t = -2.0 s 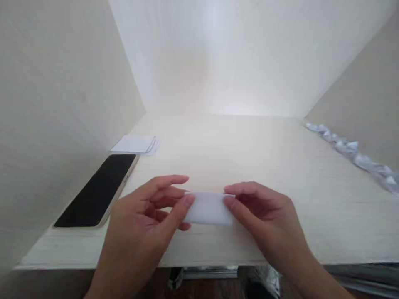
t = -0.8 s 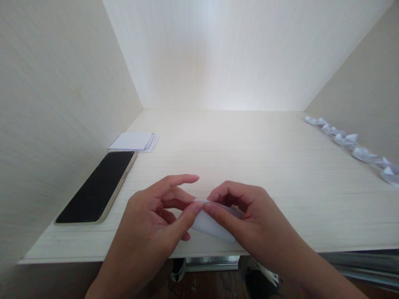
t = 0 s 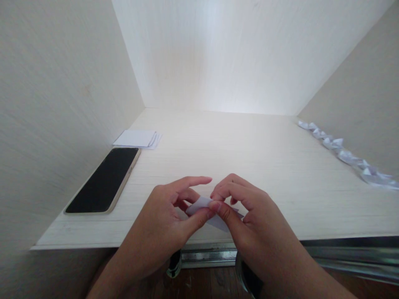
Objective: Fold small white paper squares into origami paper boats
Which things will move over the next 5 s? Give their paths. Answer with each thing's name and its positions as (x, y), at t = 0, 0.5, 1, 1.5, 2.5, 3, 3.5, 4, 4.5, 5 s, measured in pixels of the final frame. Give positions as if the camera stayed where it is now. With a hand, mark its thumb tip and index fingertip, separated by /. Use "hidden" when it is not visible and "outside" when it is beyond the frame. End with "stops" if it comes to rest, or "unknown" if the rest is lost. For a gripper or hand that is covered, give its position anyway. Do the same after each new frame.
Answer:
small folded white paper: (212, 213) (223, 198) (225, 202) (230, 205) (228, 197) (225, 198) (227, 196) (229, 195) (229, 191) (229, 186)
left hand: (216, 206)/(213, 181) (209, 193)/(199, 166) (215, 201)/(217, 187) (218, 201)/(224, 217) (226, 200)/(224, 216) (227, 204)/(221, 223) (222, 197)/(221, 225) (228, 202)/(223, 226) (227, 203)/(217, 225) (227, 204)/(221, 218)
right hand: (215, 200)/(213, 214) (229, 184)/(230, 200) (231, 185)/(233, 202) (233, 188)/(237, 206) (231, 181)/(235, 197) (227, 182)/(233, 200) (232, 181)/(236, 198) (230, 179)/(237, 196) (234, 177)/(238, 189) (238, 172)/(240, 185)

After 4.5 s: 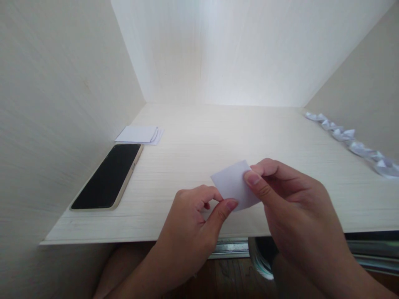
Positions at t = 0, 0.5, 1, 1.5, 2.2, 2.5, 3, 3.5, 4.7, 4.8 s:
small folded white paper: (236, 185) (236, 180) (239, 180) (240, 181) (253, 221) (224, 198) (221, 216) (228, 211) (234, 190) (236, 192)
left hand: (233, 198)/(223, 220) (234, 199)/(228, 213) (234, 205)/(227, 223) (235, 206)/(227, 226) (239, 205)/(231, 176) (221, 185)/(211, 181) (229, 190)/(219, 177) (206, 180)/(197, 157) (214, 191)/(210, 175) (217, 208)/(224, 188)
right hand: (242, 170)/(246, 184) (246, 165)/(249, 179) (248, 164)/(250, 177) (251, 164)/(252, 178) (226, 197)/(222, 211) (243, 173)/(224, 192) (224, 194)/(229, 215) (232, 191)/(239, 214) (238, 176)/(239, 185) (241, 177)/(240, 180)

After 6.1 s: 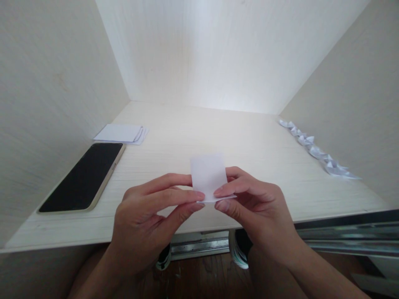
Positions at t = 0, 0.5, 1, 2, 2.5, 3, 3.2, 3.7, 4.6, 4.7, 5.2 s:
small folded white paper: (209, 180) (213, 183) (214, 181) (205, 182) (204, 183) (203, 184) (203, 186) (205, 192) (207, 196) stops
left hand: (198, 198)/(205, 200) (201, 200)/(202, 199) (198, 197)/(203, 194) (191, 185)/(190, 169) (190, 180)/(189, 170) (191, 181)/(190, 172) (191, 181)/(191, 174) (193, 185)/(194, 180) (197, 190)/(199, 184) stops
right hand: (212, 202)/(216, 197) (213, 195)/(218, 205) (215, 187)/(221, 206) (202, 184)/(218, 204) (207, 191)/(215, 204) (210, 183)/(212, 203) (210, 183)/(215, 199) (205, 198)/(208, 180) (208, 192)/(207, 184) stops

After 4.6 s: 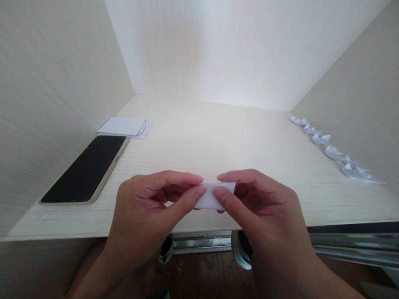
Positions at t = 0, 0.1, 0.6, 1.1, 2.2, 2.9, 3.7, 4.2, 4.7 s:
left hand: (202, 188)/(205, 182) (202, 188)/(204, 183) (205, 187)/(202, 181) (207, 187)/(204, 182) (206, 188)/(200, 176) (213, 193)/(206, 184) (217, 191)/(215, 175) (220, 192)/(217, 166) (225, 199)/(218, 166)
right hand: (214, 190)/(213, 182) (213, 190)/(213, 181) (214, 188)/(212, 183) (211, 188)/(210, 190) (209, 193)/(203, 205) (216, 192)/(214, 207) (215, 184)/(213, 197) (223, 183)/(222, 195) (218, 185)/(217, 197)

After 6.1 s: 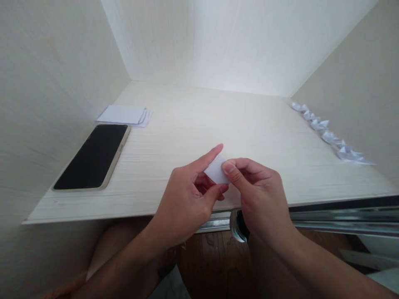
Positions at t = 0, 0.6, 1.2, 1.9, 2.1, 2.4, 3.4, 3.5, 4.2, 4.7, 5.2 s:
small folded white paper: (218, 169) (229, 166) (231, 173) (229, 171) (234, 176) (237, 182) (235, 177) (233, 177) (211, 177) (203, 182) (199, 180)
left hand: (229, 186)/(220, 144) (234, 178)/(227, 169) (226, 172)/(221, 191) (229, 172)/(227, 164) (226, 173)/(233, 162) (229, 177)/(244, 164) (227, 183)/(230, 186) (224, 183)/(227, 188) (205, 173)/(203, 162) (200, 172)/(197, 172) (197, 167)/(197, 162)
right hand: (220, 162)/(220, 173) (234, 155)/(233, 163) (232, 164)/(232, 173) (236, 164)/(237, 171) (244, 162)/(236, 177) (246, 168)/(235, 179) (236, 166)/(229, 167) (232, 169)/(228, 165) (220, 177)/(216, 176) (215, 181)/(205, 180) (215, 182)/(202, 178)

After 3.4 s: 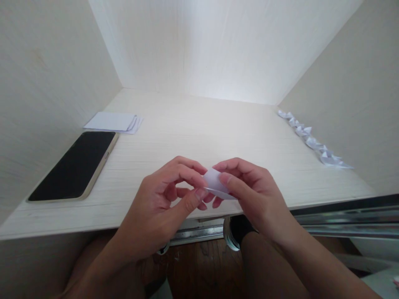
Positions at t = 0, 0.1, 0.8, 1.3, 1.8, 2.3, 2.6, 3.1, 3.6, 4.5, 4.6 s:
small folded white paper: (215, 184) (214, 184) (196, 184) (189, 189) (186, 186) (187, 188) (185, 189) (189, 190) stops
left hand: (207, 189)/(210, 192) (205, 190)/(207, 195) (190, 180)/(189, 168) (187, 179)/(184, 178) (184, 174)/(184, 168) (180, 176)/(181, 172) (174, 180)/(181, 183) (174, 188)/(187, 188) stops
right hand: (217, 173)/(211, 174) (213, 175)/(211, 172) (205, 184)/(201, 182) (201, 187)/(192, 186) (202, 189)/(190, 184) (201, 191)/(188, 185) (201, 192)/(188, 185) (200, 193)/(186, 187) (198, 192)/(184, 187) (196, 193)/(187, 191) (196, 192)/(187, 191)

